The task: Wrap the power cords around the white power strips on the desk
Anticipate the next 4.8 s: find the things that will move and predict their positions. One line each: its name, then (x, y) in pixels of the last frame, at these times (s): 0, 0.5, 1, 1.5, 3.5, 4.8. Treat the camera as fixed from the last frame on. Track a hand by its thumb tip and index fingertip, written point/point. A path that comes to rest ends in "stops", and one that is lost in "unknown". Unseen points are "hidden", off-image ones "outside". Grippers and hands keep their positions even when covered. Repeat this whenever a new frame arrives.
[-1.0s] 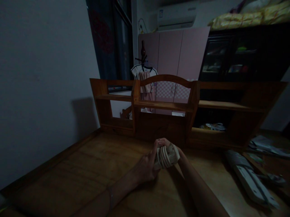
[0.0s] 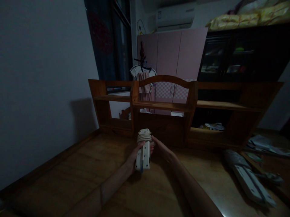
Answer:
cream power strip with cord: (144, 150) (146, 154) (146, 155) (145, 155) (149, 158) (153, 159)
left hand: (146, 143)/(150, 145) (149, 147)/(153, 152) unknown
right hand: (152, 137)/(150, 146) (154, 142)/(154, 146) (151, 142)/(153, 149) (148, 147)/(155, 153) (152, 149)/(157, 153) (154, 151)/(161, 152)

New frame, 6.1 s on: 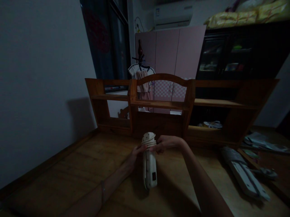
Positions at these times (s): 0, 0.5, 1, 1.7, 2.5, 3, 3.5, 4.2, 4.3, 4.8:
cream power strip with cord: (150, 160) (151, 159) (151, 158) (150, 157) (205, 175) (203, 166) (201, 161) stops
left hand: (146, 147)/(150, 145) (149, 149)/(151, 144) (149, 148)/(151, 144) (152, 150)/(149, 142) (157, 160)/(160, 160) (153, 162)/(160, 161) (154, 158)/(159, 158) (153, 154)/(146, 165) (152, 155)/(147, 166) (155, 157)/(149, 168)
right hand: (153, 151)/(158, 153) (154, 149)/(159, 153) (154, 141)/(158, 148) (148, 148)/(152, 138) (199, 158)/(205, 166) (197, 149)/(197, 148) (196, 145)/(203, 149) (218, 144)/(227, 145) (228, 151)/(236, 150) (237, 165)/(249, 166)

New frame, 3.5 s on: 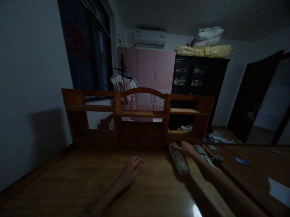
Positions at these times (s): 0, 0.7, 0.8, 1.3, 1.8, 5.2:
white power strip with grey cord: (205, 158) (205, 158) (205, 158) (206, 162) (205, 161) (182, 166)
left hand: (141, 163)/(145, 163) (139, 160)/(133, 172) (139, 161)/(134, 173) stops
right hand: (174, 146)/(180, 149) (189, 143)/(195, 143) (195, 147)/(200, 145) (201, 156)/(208, 156) (199, 161)/(206, 158) (181, 166)/(184, 163)

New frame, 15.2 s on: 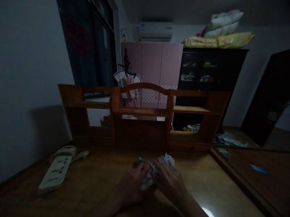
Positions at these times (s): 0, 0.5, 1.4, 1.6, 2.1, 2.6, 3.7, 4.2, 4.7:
white power strip with grey cord: (156, 171) (153, 170) (167, 197) (168, 196) (139, 158) (144, 156) (141, 157) (142, 157) (154, 173)
left hand: (149, 187)/(151, 167) (149, 186)/(149, 162) (148, 209)/(156, 183) (149, 213)/(161, 186) (140, 166)/(135, 154) (143, 170)/(138, 154) (140, 168)/(136, 154) (140, 173)/(135, 154) (150, 193)/(152, 166)
right hand: (155, 174)/(153, 162) (166, 163)/(165, 160) (164, 164)/(163, 161) (170, 160)/(168, 156) (177, 151)/(169, 152) (153, 176)/(149, 170) (180, 153)/(178, 151) (158, 171)/(154, 174) unknown

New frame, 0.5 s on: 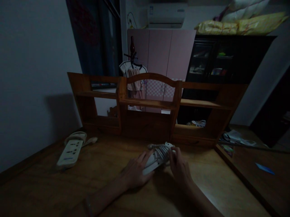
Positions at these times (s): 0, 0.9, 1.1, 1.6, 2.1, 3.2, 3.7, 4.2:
white power strip with grey cord: (157, 159) (170, 184) (171, 183) (144, 147) (149, 146) (146, 146) (147, 146) (159, 162)
left hand: (153, 172)/(153, 151) (152, 192)/(160, 171) (152, 196)/(164, 173) (145, 154)/(141, 143) (148, 158)/(143, 143) (145, 156)/(142, 143) (145, 161)/(141, 143) (154, 179)/(156, 155)
right hand: (170, 154)/(169, 151) (168, 155)/(167, 152) (174, 151)/(172, 148) (182, 144)/(174, 145) (157, 164)/(153, 158) (185, 146)/(183, 144) (162, 160)/(158, 163) unknown

